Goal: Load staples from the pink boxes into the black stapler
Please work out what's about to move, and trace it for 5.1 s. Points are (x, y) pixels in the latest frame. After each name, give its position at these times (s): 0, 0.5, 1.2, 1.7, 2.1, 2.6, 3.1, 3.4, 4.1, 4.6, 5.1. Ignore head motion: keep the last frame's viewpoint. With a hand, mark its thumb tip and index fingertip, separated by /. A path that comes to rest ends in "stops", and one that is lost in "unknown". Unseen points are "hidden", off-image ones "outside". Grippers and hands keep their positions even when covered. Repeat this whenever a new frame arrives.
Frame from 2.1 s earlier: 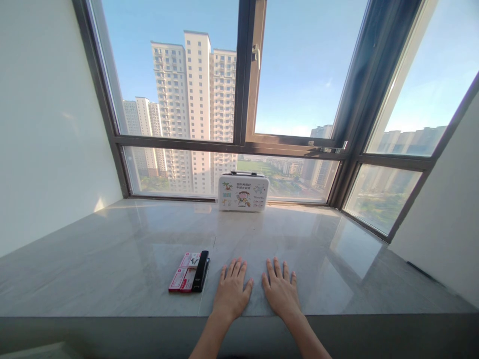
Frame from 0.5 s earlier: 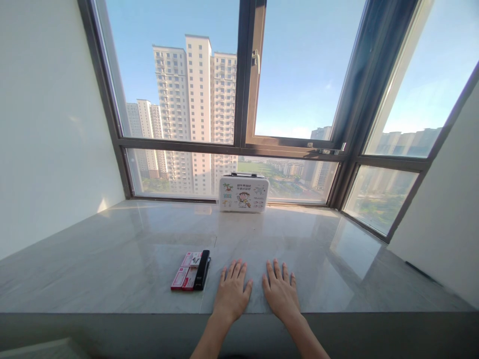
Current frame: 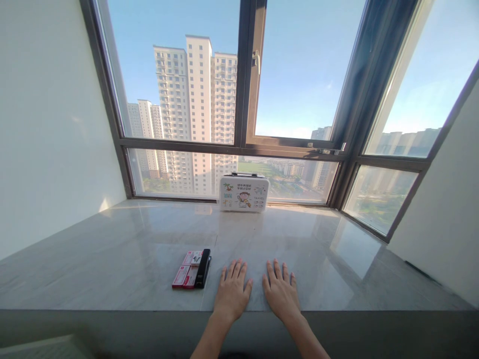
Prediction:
black stapler: (203, 268) (203, 268) (203, 268) (203, 268) (203, 268) (202, 267) (243, 265) (247, 260) (257, 260) stops
pink staple box: (191, 278) (191, 278) (191, 278) (191, 278) (191, 278) (191, 278) (191, 278) (191, 278) (204, 284) (257, 282) (246, 280)
left hand: (252, 280)/(248, 264) (251, 282)/(248, 265) (250, 283)/(248, 267) (250, 285)/(248, 268) (250, 292)/(248, 273) (234, 331)/(243, 309) (238, 293)/(242, 276) (243, 288)/(243, 270) (203, 289)/(207, 278) (245, 285)/(247, 274) (245, 286)/(247, 271)

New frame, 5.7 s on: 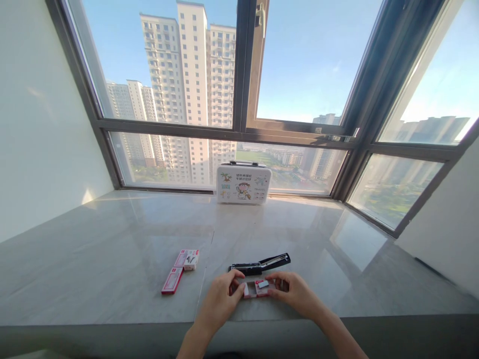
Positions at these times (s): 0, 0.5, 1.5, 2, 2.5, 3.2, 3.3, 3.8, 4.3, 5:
black stapler: (260, 265) (260, 264) (254, 262) (258, 265) (242, 266) (274, 272) (268, 276) (258, 276) stops
pink staple box: (257, 289) (251, 285) (251, 285) (251, 285) (251, 285) (250, 291) (247, 290) (249, 296) stops
pink staple box: (172, 280) (172, 280) (172, 280) (172, 280) (172, 280) (172, 280) (172, 280) (172, 280) (201, 299) (248, 287)
left hand: (245, 285)/(246, 279) (235, 269)/(231, 272) (236, 274)/(234, 267) (236, 275)/(235, 268) (235, 277)/(235, 271) (251, 299)/(259, 276) (247, 299)/(253, 276) (222, 282)/(228, 263) (201, 312)/(203, 293) (183, 258)/(191, 247)
right hand: (271, 290)/(268, 279) (252, 283)/(251, 279) (245, 267)/(243, 264) (273, 270)/(271, 271) (239, 271)/(244, 264) (269, 262)/(267, 270) (266, 265)/(262, 272) (261, 266)/(260, 261) (258, 270)/(258, 267) (257, 271)/(256, 269)

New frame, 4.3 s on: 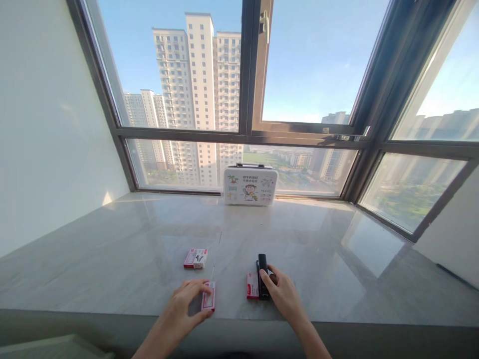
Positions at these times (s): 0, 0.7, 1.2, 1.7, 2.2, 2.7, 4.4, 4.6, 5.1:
black stapler: (263, 276) (263, 275) (261, 276) (263, 274) (263, 277) (262, 273) (323, 273) stops
pink staple box: (209, 295) (252, 284) (252, 284) (252, 284) (252, 284) hidden hidden hidden hidden
pink staple box: (190, 258) (190, 257) (204, 290) (254, 278) (253, 280) (252, 280) (316, 279) stops
small white staple box: (200, 258) (200, 258) (200, 258) (200, 258) (210, 259) (249, 259) (305, 260) stops
left hand: (209, 308)/(211, 290) (193, 257)/(200, 246) (206, 298)/(206, 280) (263, 301)/(260, 265) (213, 250)/(205, 264) (255, 260)/(248, 281) (287, 311)/(292, 311) (301, 330)/(303, 332) (282, 313)/(282, 324)
right hand: (264, 270)/(264, 267) (263, 271)/(262, 269) (262, 271)/(262, 274) (264, 269)/(261, 270) (256, 301)/(261, 277) (256, 300)/(256, 284) (246, 257)/(246, 265) stops

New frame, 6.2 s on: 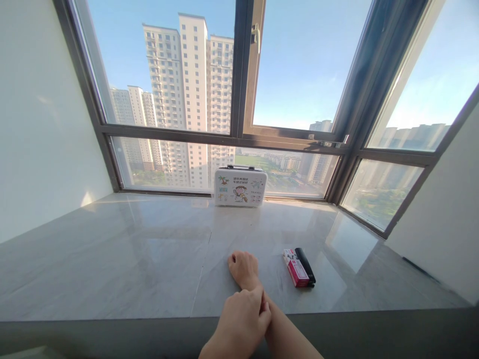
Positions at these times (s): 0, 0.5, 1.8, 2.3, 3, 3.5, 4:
left hand: (263, 304)/(261, 308) (229, 260)/(228, 248) (230, 265)/(228, 250) stops

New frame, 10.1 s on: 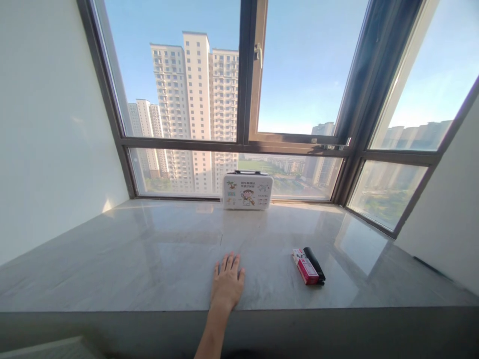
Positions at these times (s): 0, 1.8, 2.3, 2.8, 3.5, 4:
black stapler: (314, 265) (314, 265) (314, 265) (266, 263) (265, 268) (264, 267)
pink staple box: (308, 269) (308, 269) (308, 269) (257, 267) (218, 254) (204, 269)
small white staple box: (299, 255) (299, 255) (299, 255) (257, 251) (241, 253) (241, 253)
left hand: (242, 270)/(240, 256) (241, 269)/(239, 256) (244, 273)/(242, 258) (242, 263)/(238, 255) (222, 253)/(218, 247) (209, 269)/(208, 260)

